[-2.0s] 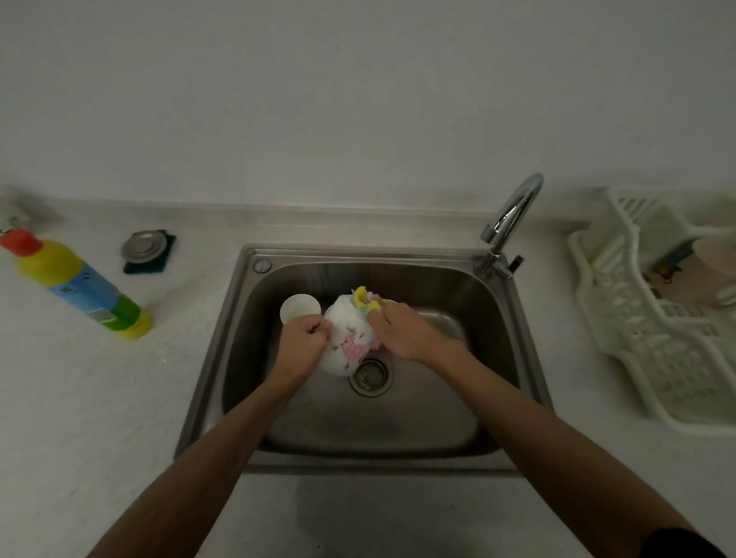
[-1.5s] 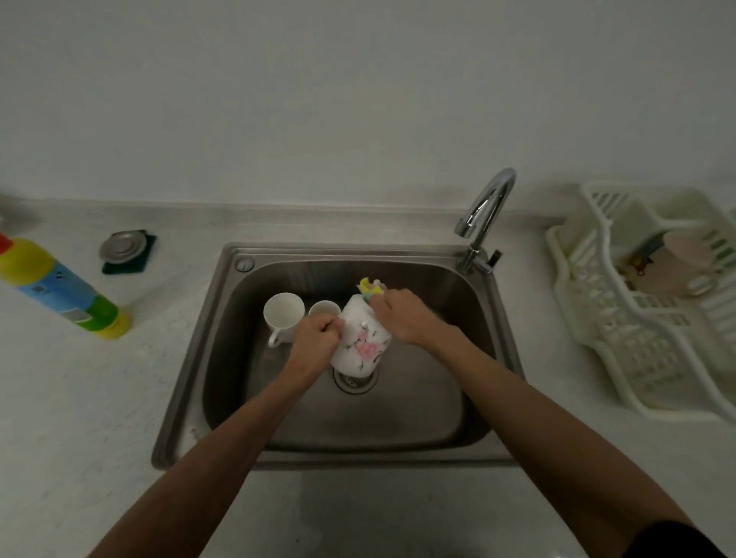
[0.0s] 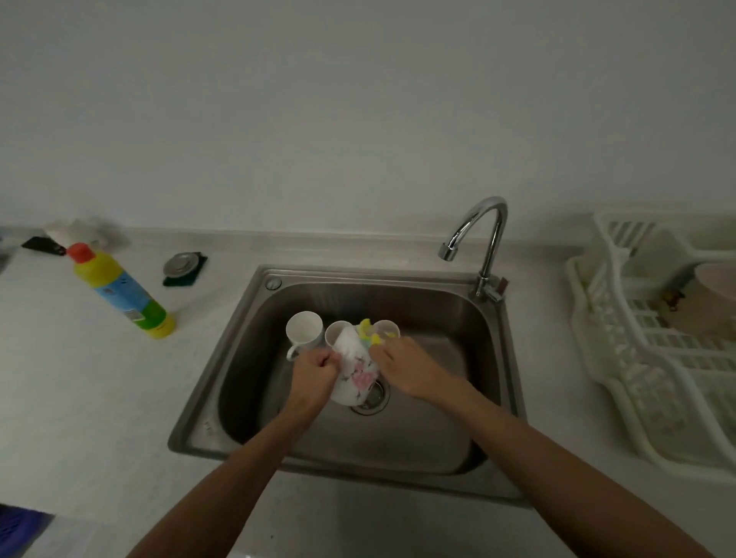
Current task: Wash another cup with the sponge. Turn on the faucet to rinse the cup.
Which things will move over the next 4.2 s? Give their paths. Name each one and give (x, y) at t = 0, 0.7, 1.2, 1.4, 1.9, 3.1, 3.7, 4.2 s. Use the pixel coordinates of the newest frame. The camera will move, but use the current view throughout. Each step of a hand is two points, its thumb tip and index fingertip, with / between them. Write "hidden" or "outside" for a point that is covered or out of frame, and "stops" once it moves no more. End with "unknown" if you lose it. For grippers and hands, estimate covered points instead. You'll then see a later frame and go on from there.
white mug with pink flowers: (354, 367) (298, 321) (300, 312) (316, 308) (402, 324) (439, 330) (429, 321) (425, 323)
yellow and green sponge: (369, 334) (346, 270) (349, 262) stops
left hand: (333, 356)/(334, 371) (279, 321)/(278, 330) (281, 313)/(279, 319) (293, 312)/(292, 314) (373, 332)/(368, 329) (414, 324)/(419, 339) (409, 316)/(408, 331) (405, 316)/(411, 333)
right hand: (376, 349)/(383, 363) (359, 261)/(355, 265) (364, 259)/(365, 262) (368, 273)/(369, 267) (424, 326)/(425, 317) (504, 285)/(513, 276) (501, 295)/(501, 286) (481, 301)/(483, 289)

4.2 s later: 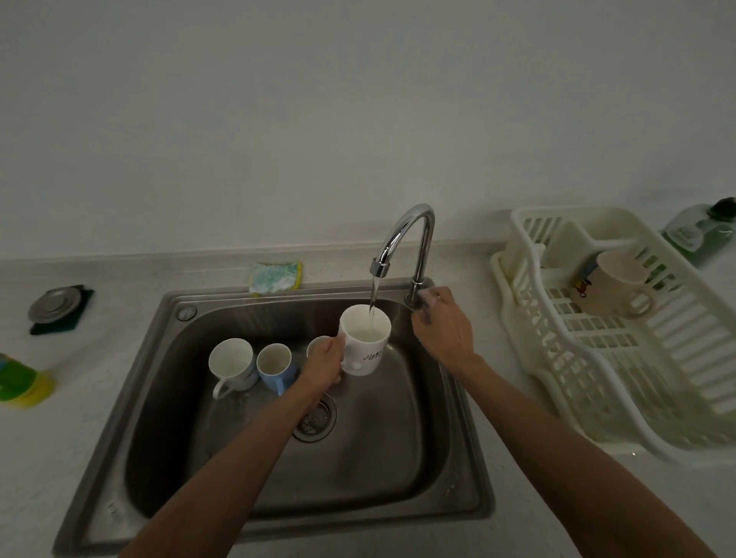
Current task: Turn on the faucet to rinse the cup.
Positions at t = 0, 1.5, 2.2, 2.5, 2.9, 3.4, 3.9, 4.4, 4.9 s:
white mug with pink flowers: (363, 339) (387, 323) (390, 362) (369, 336) (344, 345) (348, 325) (358, 329) (370, 335) (379, 348)
left hand: (342, 335)/(350, 352) (382, 350)/(389, 363) (373, 335)/(371, 340) (361, 356)/(372, 373) (327, 360)/(328, 370) (331, 347)/(323, 335) (342, 362)/(328, 333) (357, 351)/(359, 364) (360, 347)/(358, 348)
right hand: (418, 310)/(418, 297) (391, 325)/(412, 296) (383, 341)/(388, 339) (373, 330)/(390, 312) (364, 347)/(361, 337) (360, 350)/(363, 308) (345, 356)/(384, 304) (377, 331)/(390, 311) (381, 331)/(383, 329)

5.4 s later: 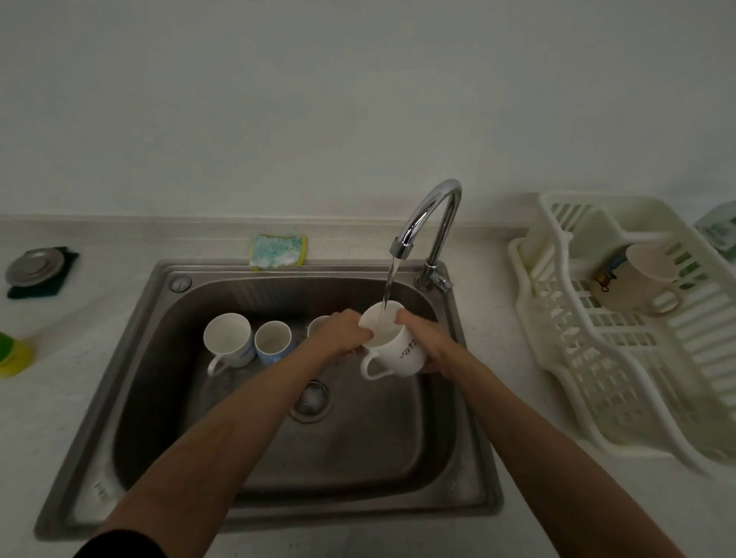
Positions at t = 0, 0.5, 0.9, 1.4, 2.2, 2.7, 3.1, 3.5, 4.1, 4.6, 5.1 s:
white mug with pink flowers: (392, 341) (395, 355) (393, 344) (375, 339) (360, 329) (371, 326) (365, 340) (351, 324) (365, 337) (373, 337) (376, 344)
left hand: (369, 334)/(365, 333) (376, 344)/(368, 343) (374, 332)/(363, 342) (357, 349)/(358, 359) (338, 343)/(334, 340) (347, 336)/(341, 341) (339, 350)/(333, 343) (337, 339)/(332, 315) (346, 353)/(348, 355) (361, 360)/(360, 353) (357, 318)/(362, 329)
right hand: (392, 318)/(395, 326) (388, 327)/(393, 328) (389, 321)/(393, 330) (386, 349)/(388, 333) (363, 346)/(373, 340) (361, 346)/(379, 341) (380, 324)/(378, 321) (368, 344)/(371, 331) (394, 314)/(380, 325) (396, 313)/(379, 318) (376, 329)/(392, 302)

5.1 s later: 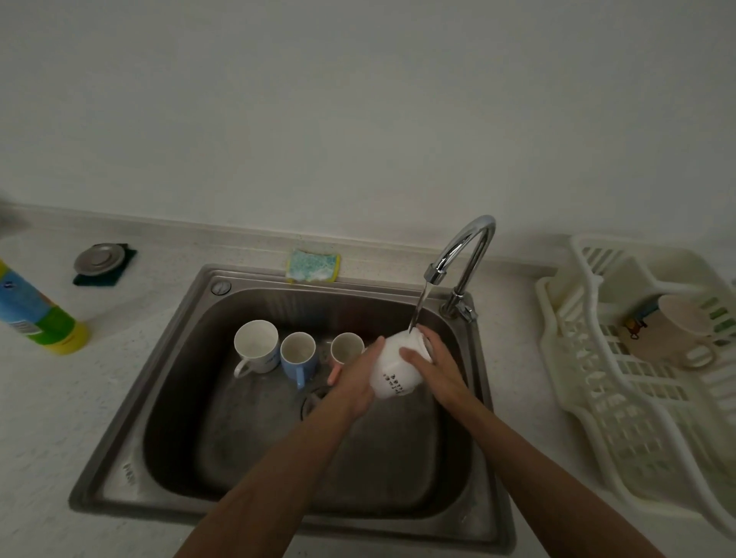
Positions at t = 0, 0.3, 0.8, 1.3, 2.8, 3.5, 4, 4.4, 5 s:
left hand: (383, 337)/(387, 348) (385, 335)/(383, 342) (389, 344)/(380, 349) (384, 329)/(387, 337) (399, 323)/(399, 328) (392, 333)/(381, 336) (373, 334)/(377, 345) (395, 326)/(397, 344) (382, 331)/(379, 352)
right hand: (401, 349)/(417, 326) (403, 340)/(415, 343) (410, 349)/(427, 335) (417, 337)/(413, 339) (416, 329)/(413, 336) (403, 345)/(419, 323) (393, 358)/(415, 328) (402, 369)/(403, 325) (406, 332)/(406, 326)

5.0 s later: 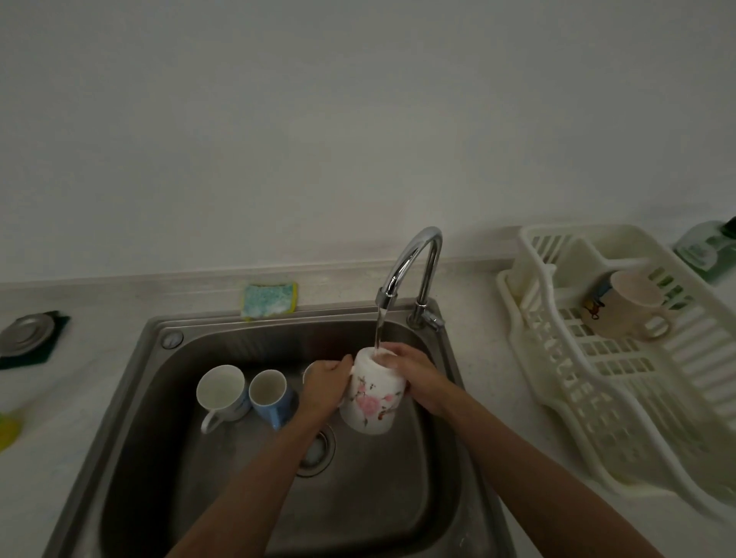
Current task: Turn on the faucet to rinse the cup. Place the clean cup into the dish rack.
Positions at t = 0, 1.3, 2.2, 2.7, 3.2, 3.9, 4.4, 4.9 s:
white mug with pink flowers: (374, 391) (380, 390) (368, 391) (366, 389) (382, 414) (383, 425) (594, 319) (654, 294)
left hand: (349, 358)/(349, 382) (349, 392)/(353, 413) (341, 390)/(344, 400) (332, 400)/(333, 429) (333, 427)/(334, 420) (404, 486)/(385, 398) (618, 373)/(552, 298) (658, 332)/(633, 272)
right hand: (372, 356)/(372, 349) (399, 371)/(405, 377) (422, 332)/(421, 315) (395, 375)/(378, 381) (382, 395)/(394, 361) (353, 430)/(405, 349) (685, 298)/(636, 293) (670, 323)/(676, 321)

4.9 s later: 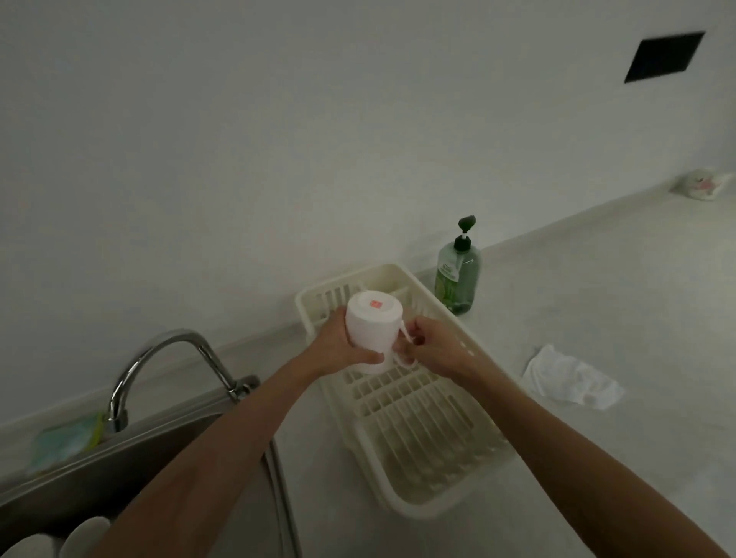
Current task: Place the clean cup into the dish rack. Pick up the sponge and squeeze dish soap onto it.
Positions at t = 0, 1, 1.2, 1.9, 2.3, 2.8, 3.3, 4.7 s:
white mug with pink flowers: (375, 329) (367, 347) (365, 348) (344, 360) hidden hidden hidden hidden
yellow and green sponge: (67, 443) (67, 443) (67, 443) (67, 443) (67, 443) (12, 458) outside outside
left hand: (385, 359)/(366, 313) (372, 368)/(349, 316) (362, 353)/(345, 315) (53, 522)/(65, 506) (6, 479)/(19, 468) outside outside outside
right hand: (397, 347)/(403, 343) (387, 352)/(392, 350) (380, 330)/(378, 323) (121, 482)/(121, 480) (88, 443)/(96, 444) (27, 451)/(24, 445) outside outside

